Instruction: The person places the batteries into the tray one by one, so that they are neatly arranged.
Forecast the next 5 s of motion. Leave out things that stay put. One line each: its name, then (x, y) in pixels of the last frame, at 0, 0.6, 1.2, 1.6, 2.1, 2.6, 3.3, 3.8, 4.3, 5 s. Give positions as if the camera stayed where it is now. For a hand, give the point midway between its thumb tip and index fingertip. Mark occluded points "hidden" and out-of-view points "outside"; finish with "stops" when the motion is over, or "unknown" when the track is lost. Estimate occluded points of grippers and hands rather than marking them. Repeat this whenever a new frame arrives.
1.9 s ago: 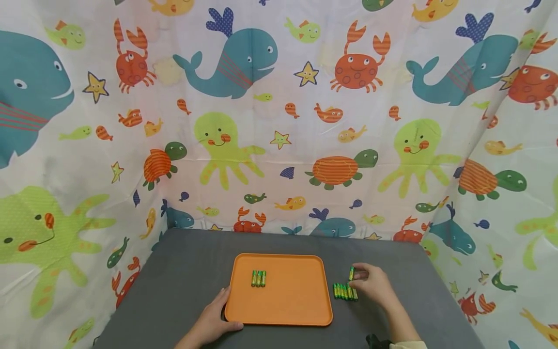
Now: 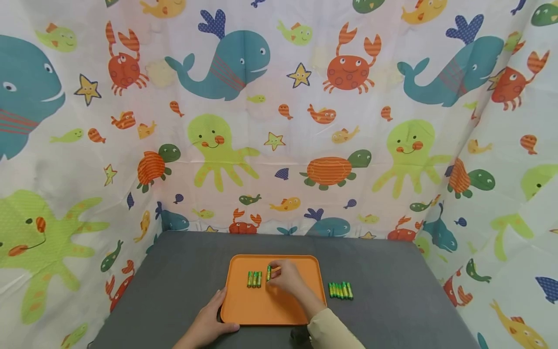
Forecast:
green and yellow battery: (350, 290) (350, 290) (350, 290) (350, 290) (350, 290) (350, 290) (350, 290) (350, 291) (353, 290) (332, 274)
right hand: (271, 272) (264, 277) (269, 268) (276, 263) (300, 260) (323, 269) (348, 293) (350, 293) (352, 290) (332, 272)

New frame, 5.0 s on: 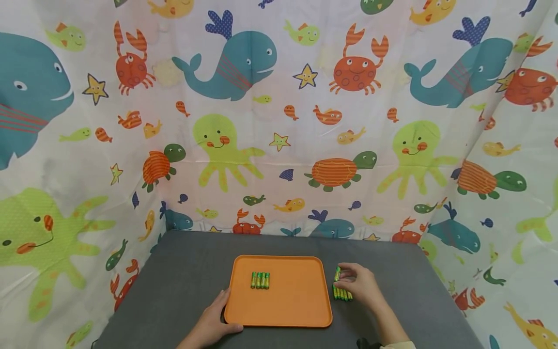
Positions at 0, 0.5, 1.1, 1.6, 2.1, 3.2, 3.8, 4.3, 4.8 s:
green and yellow battery: (337, 274) (324, 270) (308, 265) (293, 267) (281, 270) (271, 280) stops
right hand: (337, 273) (323, 268) (308, 264) (293, 266) (281, 268) (271, 278) (277, 274) (301, 267) (337, 278)

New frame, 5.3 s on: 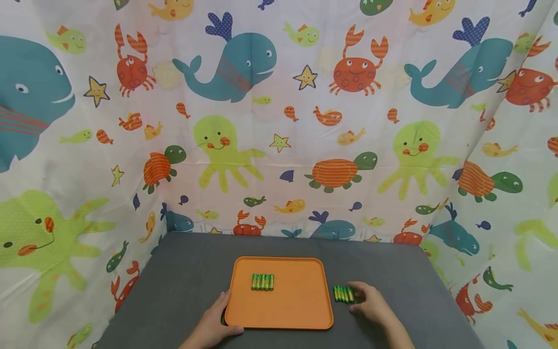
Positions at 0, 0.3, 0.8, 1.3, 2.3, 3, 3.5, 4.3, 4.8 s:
green and yellow battery: (350, 294) (352, 293) (355, 291) (344, 277) (302, 273) (281, 278) (277, 282) stops
right hand: (349, 294) (351, 293) (354, 290) (343, 276) (303, 272) (282, 277) (278, 279) (282, 277) (308, 274)

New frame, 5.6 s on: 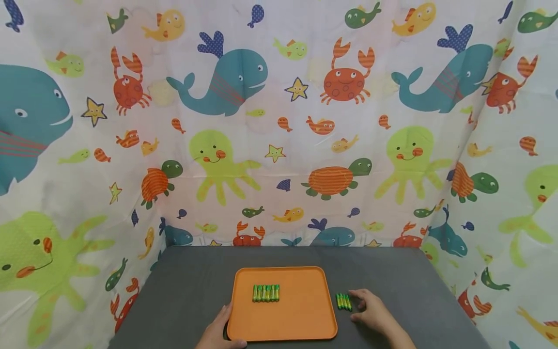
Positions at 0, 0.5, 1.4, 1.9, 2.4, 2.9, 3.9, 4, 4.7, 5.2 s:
slim green and yellow battery: (349, 302) (349, 302) (352, 302) (328, 288) (295, 289) (282, 291) stops
right hand: (350, 303) (349, 303) (350, 302) (326, 288) (296, 287) (282, 291) (304, 282) (309, 282) (345, 301) (345, 302)

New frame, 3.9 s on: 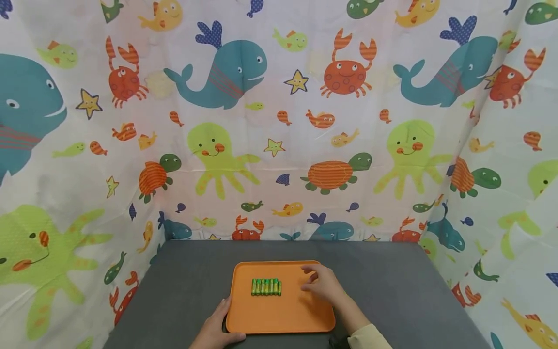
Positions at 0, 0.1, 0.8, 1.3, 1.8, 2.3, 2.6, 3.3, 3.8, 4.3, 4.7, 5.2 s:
slim green and yellow battery: (343, 295) (343, 295) (343, 295) (343, 296) (345, 290) (324, 278) (304, 280) (286, 286) stops
right hand: (303, 277) (308, 276) (344, 295) (343, 297) (345, 289) (323, 278) (303, 279) (285, 284) (285, 283) (313, 275) (336, 286) (341, 293)

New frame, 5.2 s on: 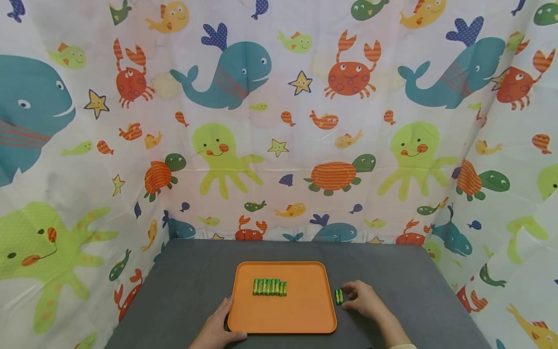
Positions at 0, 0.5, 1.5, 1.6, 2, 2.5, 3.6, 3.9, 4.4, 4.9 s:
slim green and yellow battery: (341, 297) (346, 293) (311, 283) (306, 284) (296, 288) (290, 289) stops
slim green and yellow battery: (337, 297) (337, 297) (337, 297) (337, 297) (337, 297) (337, 297) (337, 296) (338, 294) (328, 281) (299, 288)
right hand: (343, 296) (345, 292) (311, 282) (307, 283) (298, 287) (291, 288) (338, 294) (338, 294) (328, 279) (300, 285)

